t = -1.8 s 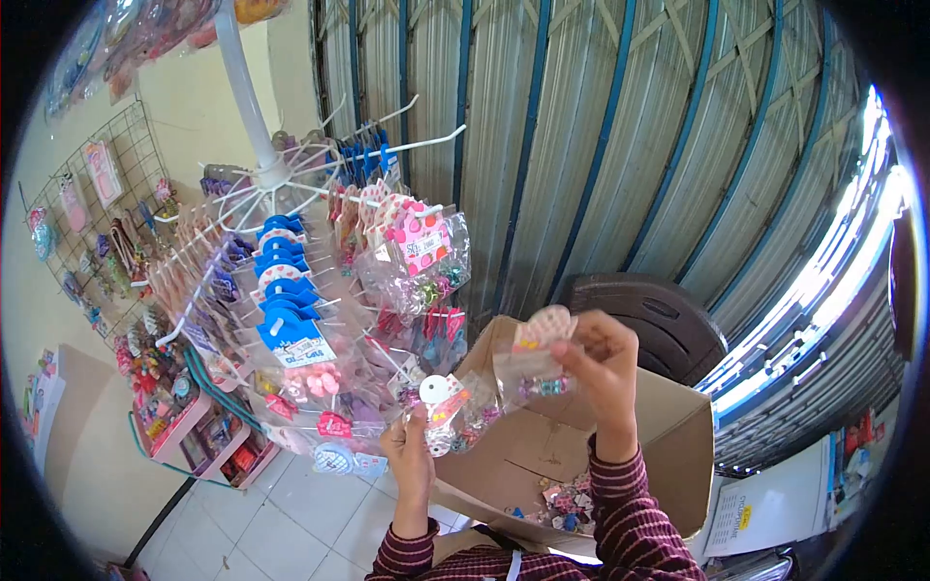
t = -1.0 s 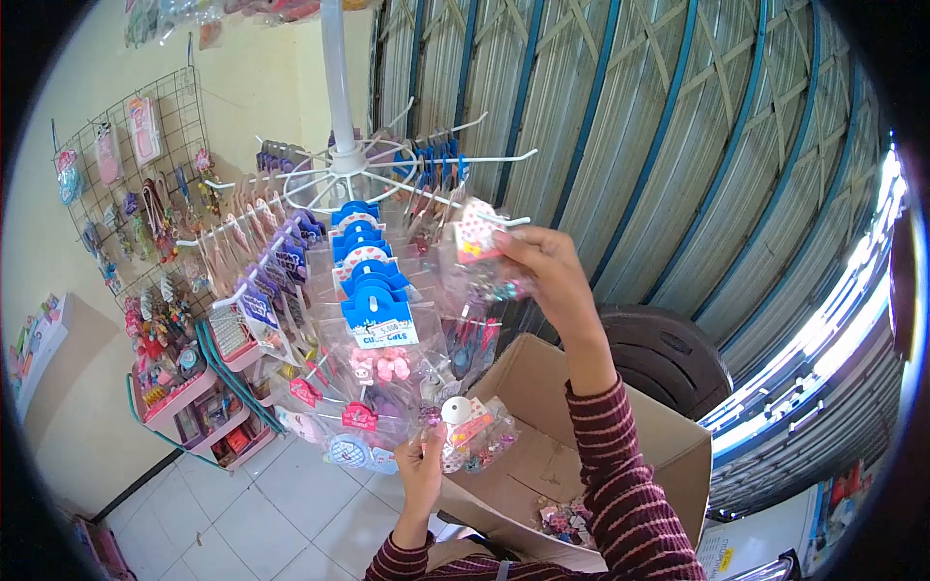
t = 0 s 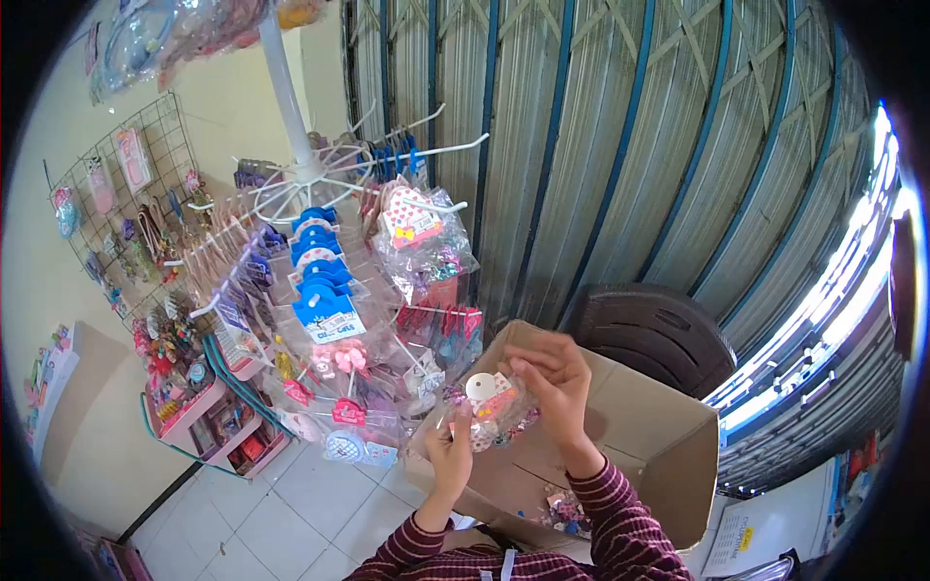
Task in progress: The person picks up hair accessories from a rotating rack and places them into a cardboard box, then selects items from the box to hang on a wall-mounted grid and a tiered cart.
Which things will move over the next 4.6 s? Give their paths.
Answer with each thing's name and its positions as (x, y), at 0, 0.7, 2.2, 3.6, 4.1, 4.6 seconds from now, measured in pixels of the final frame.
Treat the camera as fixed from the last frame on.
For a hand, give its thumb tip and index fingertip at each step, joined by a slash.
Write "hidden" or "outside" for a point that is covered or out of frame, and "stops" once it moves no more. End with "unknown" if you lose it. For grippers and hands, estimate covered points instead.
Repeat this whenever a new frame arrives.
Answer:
clear accessory packet with heart-print card: (497, 405) (539, 294) (418, 271) hidden hidden hidden
clear accessory packet with dotted card: (474, 433) (457, 413) (446, 420) hidden hidden hidden
left hand: (463, 408)/(476, 418) (438, 413)/(458, 416) (403, 416)/(429, 408) (455, 414)/(485, 420) (648, 422)/(641, 419) (580, 468)/(573, 454)
right hand: (519, 368)/(529, 338) (534, 289)/(542, 270) (481, 410)/(452, 400) (509, 404)/(492, 379) (622, 475)/(621, 468) (605, 505)/(608, 497)

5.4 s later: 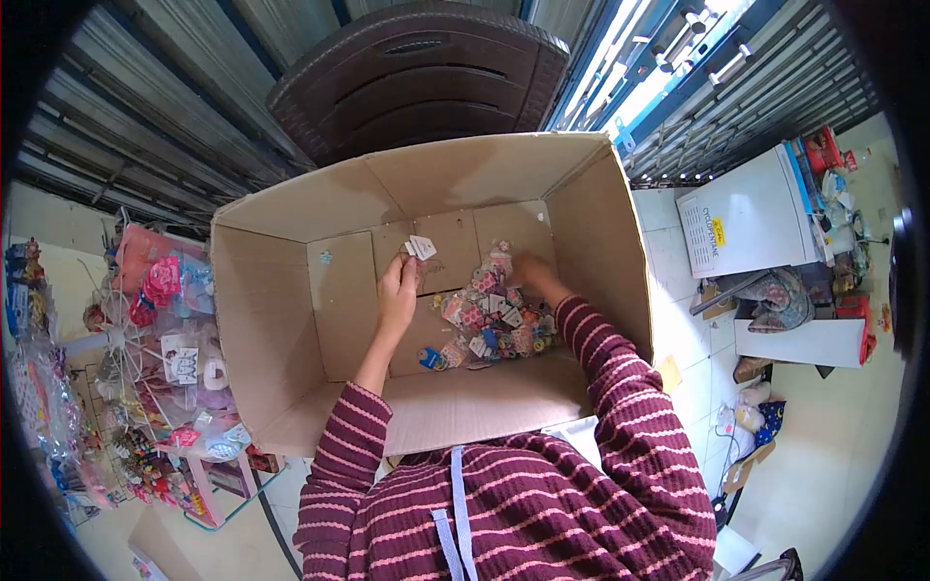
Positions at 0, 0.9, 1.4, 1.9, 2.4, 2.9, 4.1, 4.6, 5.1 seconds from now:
white-carded beaded accessory: (417, 256) (381, 241) (321, 239) (212, 487) outside outside (144, 518) (94, 457) (75, 440)
white-carded purple bead accessory: hidden (402, 261) (350, 265) (247, 491) outside (226, 576) (151, 515) (101, 454) (81, 433)
purple strap on pink dotted card: hidden hidden hidden (259, 432) (235, 553) (181, 528) (121, 461) (82, 414) (45, 389)
left hand: (412, 261)/(421, 266) (391, 253)/(399, 257) (307, 267)/(354, 270) (220, 520)/(237, 482) outside outside (148, 524)/(149, 517) (98, 465)/(98, 454) (78, 444)/(77, 434)
right hand: (503, 288)/(516, 268) (437, 252)/(439, 251) (469, 271)/(467, 264) (237, 438)/(241, 423) (217, 550)/(219, 555) (177, 537)/(167, 525) (113, 459)/(113, 457) (75, 413)/(76, 410) (39, 386)/(39, 384)

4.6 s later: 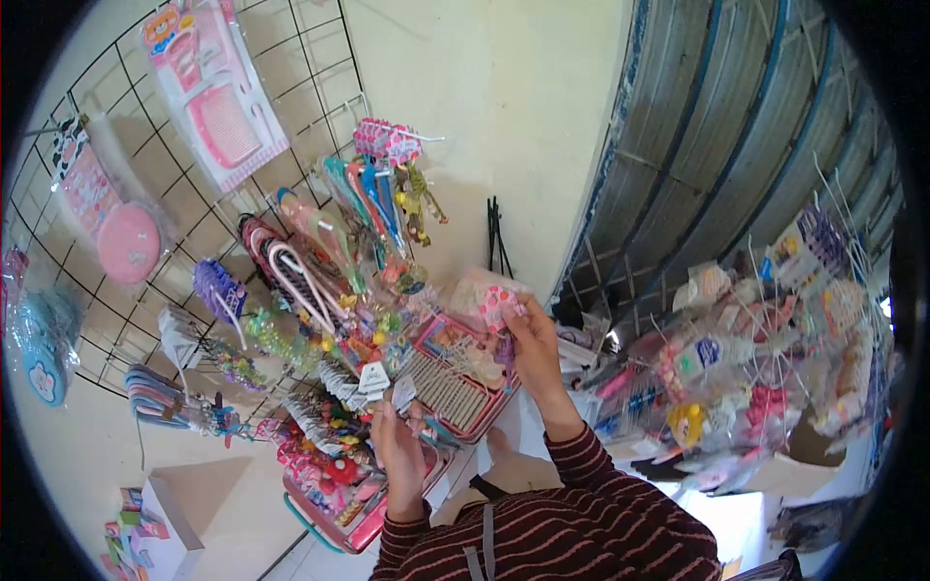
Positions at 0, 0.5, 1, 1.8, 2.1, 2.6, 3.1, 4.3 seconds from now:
white-carded beaded accessory: (373, 383) (391, 321) (360, 337) (276, 483) (264, 505) (273, 493) (274, 464) hidden
white-carded purple bead accessory: (404, 395) (429, 332) (404, 349) (291, 424) (225, 406) (207, 367) (201, 366) hidden
purple strap on pink dotted card: (501, 320) (459, 178) (419, 175) hidden hidden hidden hidden hidden
left hand: (383, 408)/(395, 389) (409, 342)/(414, 321) (382, 358)/(389, 354) (285, 498)/(314, 487) (269, 524)/(299, 513) (278, 517)/(310, 503) (295, 498)/(309, 475) (406, 479)/(394, 469)
right hand: (511, 305)/(498, 301) (463, 153)/(457, 153) (425, 151)/(440, 137) (290, 425)/(298, 422) (222, 410)/(231, 409) (206, 376)/(216, 371) (275, 473)/(270, 468) (415, 452)/(402, 434)

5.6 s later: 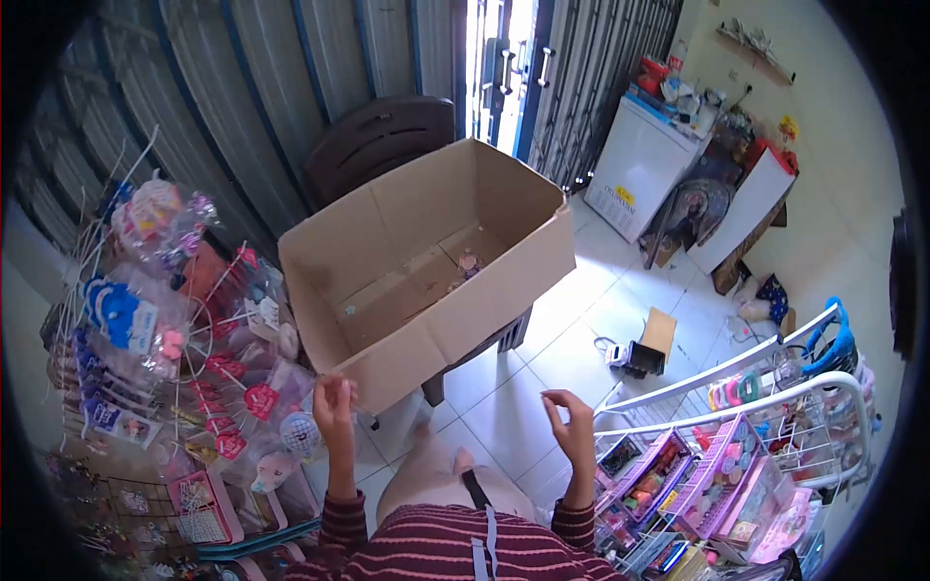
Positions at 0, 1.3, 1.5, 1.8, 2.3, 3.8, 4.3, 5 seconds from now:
white-carded colorful hair tie: hidden hidden hidden hidden (460, 253) outside outside (173, 570)
small white-carded hair accessory: hidden hidden hidden hidden (435, 259) outside outside outside
left hand: (346, 385)/(345, 380) (382, 124)/(360, 113) (421, 168)/(408, 167) (450, 291)/(447, 288) (428, 263)/(428, 269) outside outside outside
right hand: (547, 402)/(549, 395) (476, 146)/(467, 143) (439, 167)/(436, 167) (487, 270)/(484, 270) (473, 270)/(469, 265) outside outside (173, 571)/(183, 574)

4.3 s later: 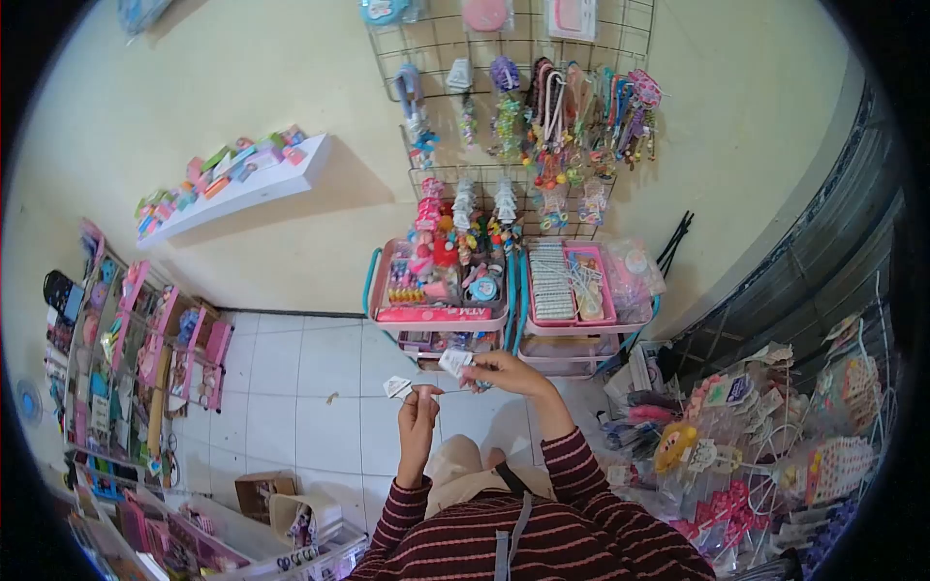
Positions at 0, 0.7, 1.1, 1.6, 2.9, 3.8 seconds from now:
white-carded colorful hair tie: (461, 366) (509, 231) (509, 235) (499, 196) hidden hidden
small white-carded hair accessory: (400, 388) (434, 224) (439, 196) (435, 203) hidden hidden
left hand: (424, 389)/(440, 399) (438, 225)/(463, 231) (440, 199)/(463, 203) (440, 206)/(460, 222) (474, 240)/(475, 228) outside
right hand: (464, 372)/(463, 381) (510, 234)/(502, 244) (511, 235)/(506, 244) (488, 209)/(504, 206) (496, 187)/(515, 179) outside

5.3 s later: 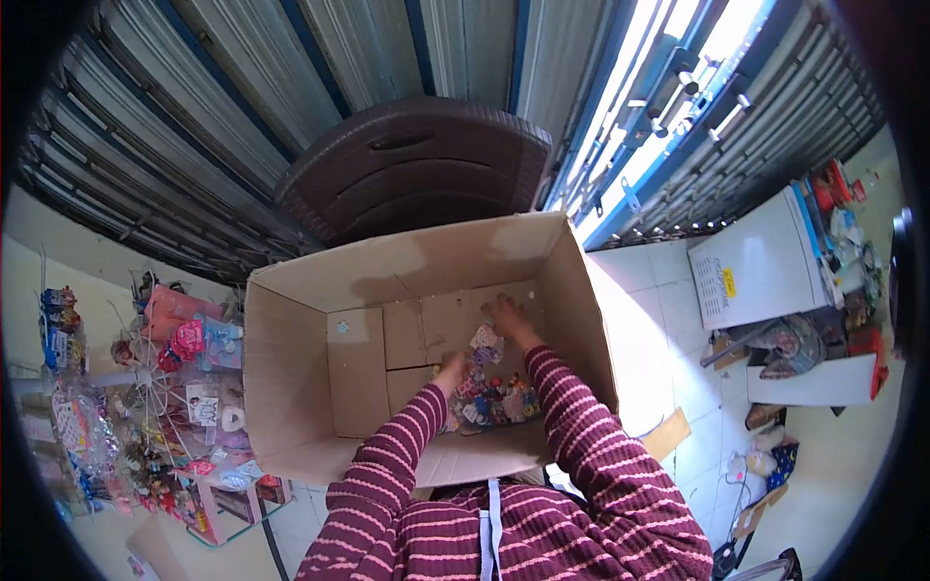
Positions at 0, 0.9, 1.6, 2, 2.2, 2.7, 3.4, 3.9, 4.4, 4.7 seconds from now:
clear packet with purple card: hidden (412, 315) outside outside outside outside outside outside hidden hidden
heart-print packet with pastel charms: (487, 346) (432, 297) hidden hidden hidden hidden hidden hidden hidden hidden
white rotating accessory rack: (124, 399) (124, 399) (124, 399) (124, 399) (98, 412) (96, 480) stops
left hand: (464, 351)/(466, 350) (405, 325)/(401, 323) outside outside outside outside outside outside unknown
right hand: (495, 326)/(487, 312) (434, 293)/(433, 285) unknown

